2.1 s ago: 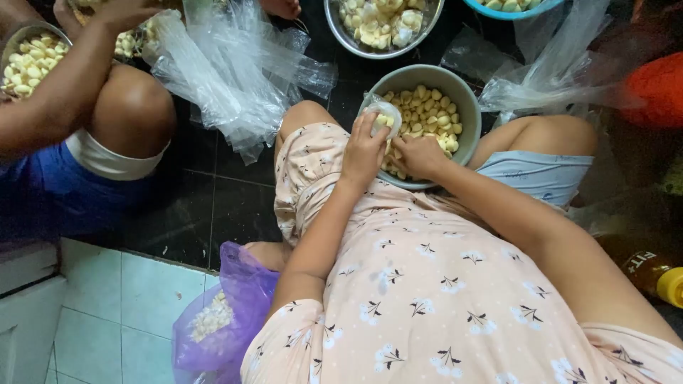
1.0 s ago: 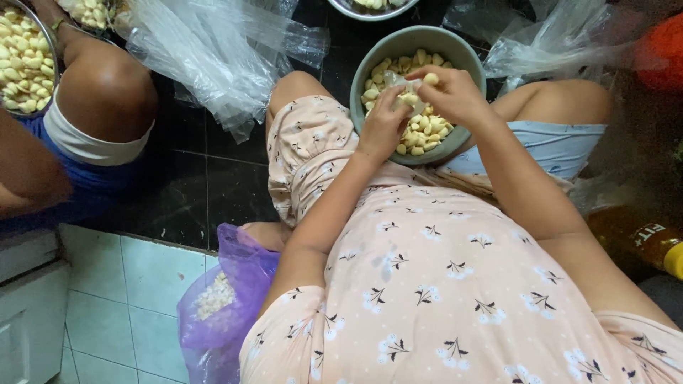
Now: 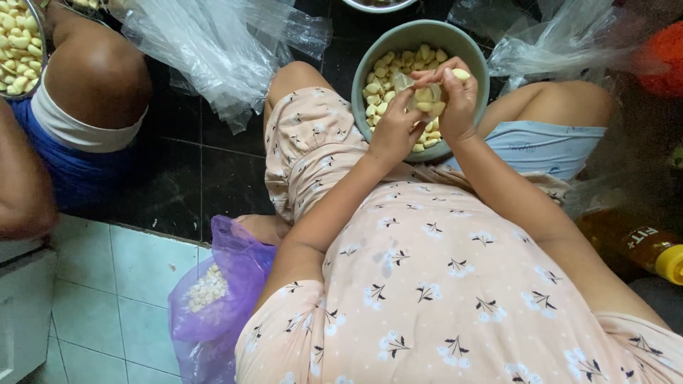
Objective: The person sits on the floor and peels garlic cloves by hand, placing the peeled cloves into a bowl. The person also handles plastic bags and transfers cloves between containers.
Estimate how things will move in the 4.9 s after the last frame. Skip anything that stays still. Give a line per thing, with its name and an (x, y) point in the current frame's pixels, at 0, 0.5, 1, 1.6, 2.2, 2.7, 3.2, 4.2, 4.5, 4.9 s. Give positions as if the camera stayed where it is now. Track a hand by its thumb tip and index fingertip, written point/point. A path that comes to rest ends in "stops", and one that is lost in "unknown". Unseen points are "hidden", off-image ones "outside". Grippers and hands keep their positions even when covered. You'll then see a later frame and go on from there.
small clear plastic bag: (420, 98) (421, 99) (420, 93) (416, 95) (421, 86) (441, 102) (425, 139) (436, 148) (446, 159) (432, 137)
handful of peeled garlic cloves: (440, 90) (426, 97) hidden hidden hidden hidden hidden hidden hidden hidden
left hand: (423, 122)/(428, 116) (426, 123)/(430, 119) (425, 117)/(426, 117) (411, 100)/(414, 106) (408, 92)/(413, 88) (436, 138)/(439, 135) (418, 152)/(415, 139) (423, 135)/(431, 135) (436, 155)/(442, 150) (422, 126)/(426, 117)
right hand: (444, 69)/(435, 80) (445, 80)/(417, 86) (452, 77)/(450, 65) (430, 82)/(431, 78) (427, 99)/(433, 52) (458, 72)/(465, 76) (411, 152)/(419, 114) (437, 138)/(438, 134) (430, 131)/(433, 126) (417, 131)/(424, 112)

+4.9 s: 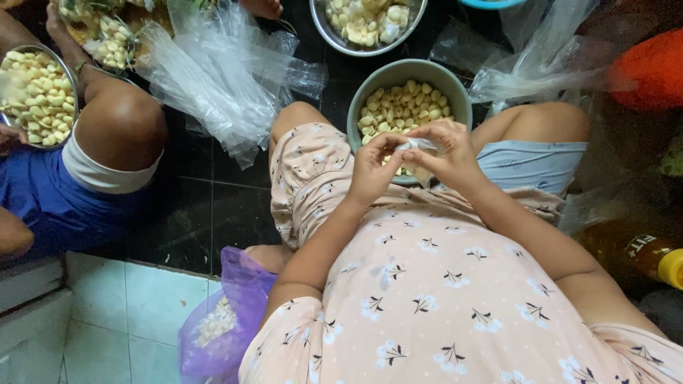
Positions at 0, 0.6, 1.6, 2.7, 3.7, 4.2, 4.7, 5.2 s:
small clear plastic bag: (417, 158) (397, 150) (403, 134) hidden hidden hidden hidden hidden
small clear plastic bag: hidden hidden hidden (404, 83) (400, 90) (403, 102) (403, 121) (418, 132)
left hand: (408, 149)/(410, 140) (387, 141)/(390, 129) (401, 123)/(401, 126) (433, 135)/(428, 131) (404, 136)/(406, 126) (401, 134)/(402, 122) (405, 139)/(408, 129) (418, 143)/(409, 129)
right hand: (403, 153)/(408, 136) (400, 146)/(399, 146) (417, 124)/(410, 121) (421, 128)/(435, 123) (422, 147)/(421, 132) (416, 137)/(427, 127) (414, 139)/(420, 122) (424, 125)/(426, 108)

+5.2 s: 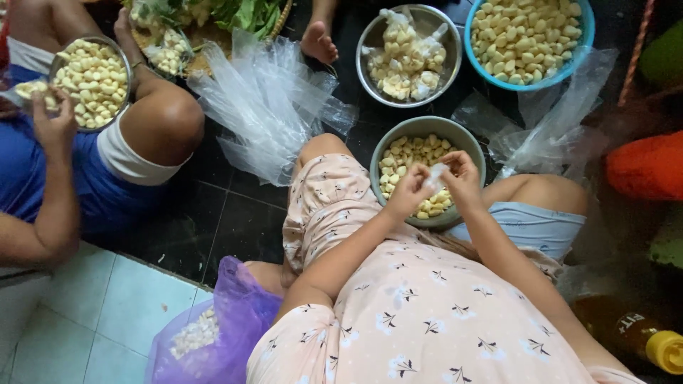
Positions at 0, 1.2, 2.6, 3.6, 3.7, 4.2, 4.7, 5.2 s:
small clear plastic bag: (433, 178) (380, 150) (372, 145) (399, 166) (410, 171) (428, 173) (428, 170) (410, 158)
handful of peeled garlic cloves: hidden hidden hidden (438, 157) (446, 156) (451, 149) (442, 156) (410, 157)
left hand: (432, 187)/(426, 174) (378, 176)/(386, 164) (368, 166)/(371, 159) (391, 181)/(396, 176) (403, 185)/(405, 178) (426, 186)/(424, 182) (427, 184)/(429, 182) (411, 174)/(415, 170)
right hand: (439, 173)/(443, 158) (406, 153)/(421, 139) (412, 174)/(428, 161) (440, 140)/(425, 146) (449, 137)/(436, 143) (457, 138)/(439, 136) (448, 154)/(438, 144) (430, 150)/(426, 143)

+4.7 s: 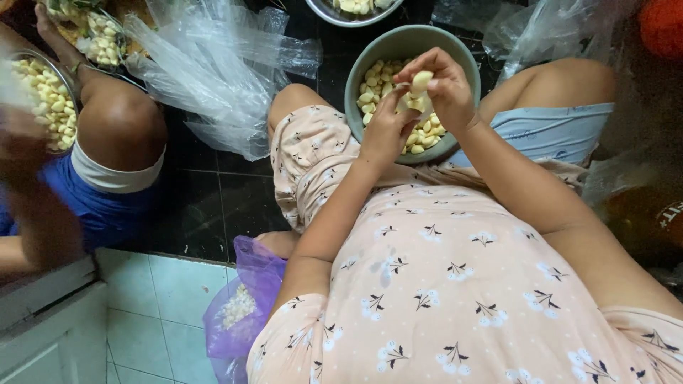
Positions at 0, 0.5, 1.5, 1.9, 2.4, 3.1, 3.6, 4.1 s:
small clear plastic bag: (414, 101) (389, 93) (364, 97) (364, 96) (366, 97) (382, 91) (381, 94) (380, 98)
handful of peeled garlic cloves: (420, 85) (388, 93) hidden hidden hidden hidden hidden hidden
handful of peeled garlic cloves: hidden hidden hidden hidden hidden (428, 77) (405, 70) (390, 68)
left hand: (417, 118)/(418, 115) (394, 113)/(398, 106) (369, 114)/(370, 108) (371, 113)/(371, 108) (372, 115)/(372, 110) (386, 111)/(387, 107) (393, 111)/(395, 104) (389, 116)/(392, 110)
right hand: (427, 81)/(413, 70) (416, 71)/(412, 63) (396, 94)/(422, 90) (400, 106)/(427, 91) (398, 109)/(414, 90) (430, 54)/(419, 62) (410, 47)/(393, 57) (391, 56)/(379, 59)

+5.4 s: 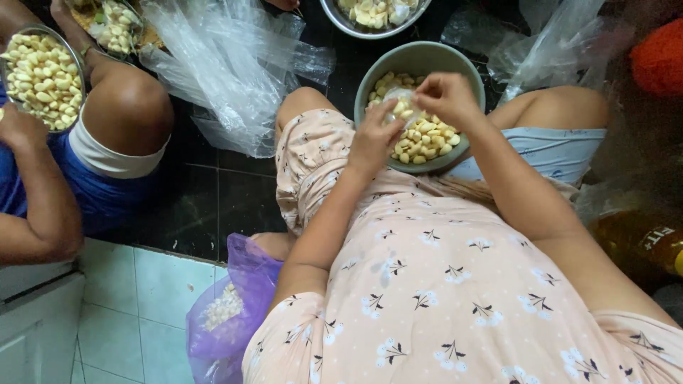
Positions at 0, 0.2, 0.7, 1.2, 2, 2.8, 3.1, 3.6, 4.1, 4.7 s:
small clear plastic bag: (401, 107) (403, 94) (440, 82) (431, 142) (404, 135) (412, 131) (419, 173) (417, 162) (411, 128) (426, 117)
left hand: (404, 125)/(404, 121) (404, 115)/(399, 111) (415, 94)/(419, 84) (419, 161)/(413, 176) (400, 120)/(407, 135) (405, 135)/(414, 140) (419, 156)/(433, 153) (429, 143)/(434, 141) (412, 122)/(417, 115) (407, 116)/(411, 113)
right hand: (413, 97)/(415, 93) (418, 81)/(425, 83) (407, 113)/(404, 77) outside (401, 163)/(407, 156) (419, 130)/(418, 128) (426, 150)/(423, 146) (423, 117)/(423, 127) (412, 121)/(415, 106) (419, 120)/(416, 120)

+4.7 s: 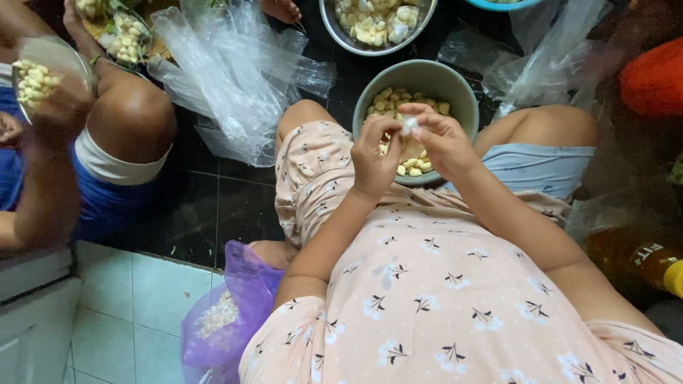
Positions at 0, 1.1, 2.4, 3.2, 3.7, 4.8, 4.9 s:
small clear plastic bag: (411, 132) (351, 8) stops
small clear plastic bag: hidden hidden (438, 100) (407, 117) (420, 115) (408, 134) (412, 135)
left hand: (398, 130)/(401, 128) (374, 16)/(374, 24) (425, 121)/(416, 106) (429, 144)/(423, 137) (410, 138)/(411, 127) (408, 138)/(403, 127) (409, 140)/(412, 128)
right hand: (410, 134)/(407, 134) (559, 76)/(577, 44) (414, 123)/(426, 120) (426, 118)/(440, 115) (417, 129)/(426, 113) (417, 132)/(413, 129) (420, 134)/(419, 130)

